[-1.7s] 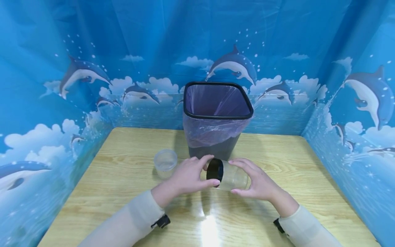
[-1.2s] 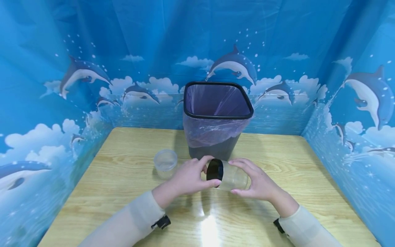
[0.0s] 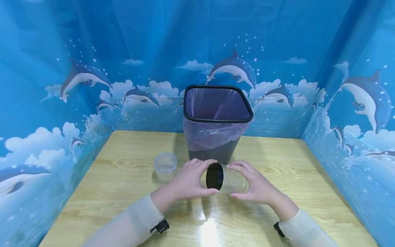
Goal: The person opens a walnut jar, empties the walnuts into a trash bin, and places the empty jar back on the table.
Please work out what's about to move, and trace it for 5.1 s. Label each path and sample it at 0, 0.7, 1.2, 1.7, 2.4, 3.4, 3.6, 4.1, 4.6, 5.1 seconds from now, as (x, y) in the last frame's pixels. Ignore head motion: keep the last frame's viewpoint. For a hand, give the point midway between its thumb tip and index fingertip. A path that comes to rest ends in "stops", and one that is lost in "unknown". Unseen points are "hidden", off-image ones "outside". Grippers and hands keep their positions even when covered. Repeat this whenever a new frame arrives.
black jar lid: (215, 176) (217, 179) (222, 178) (231, 170) (244, 161) (253, 156) (256, 156) (259, 158) stops
clear plastic jar: (231, 180) (232, 183) (233, 183) (238, 178) (251, 170) (257, 168) stops
left hand: (217, 176) (219, 178) (218, 178) (211, 175) (199, 169) (179, 157) (176, 156) (171, 154) (169, 153) (163, 152)
right hand: (228, 181) (227, 182) (232, 182) (240, 176) (253, 168) (260, 165) (261, 165) (260, 166) (261, 165) (269, 162)

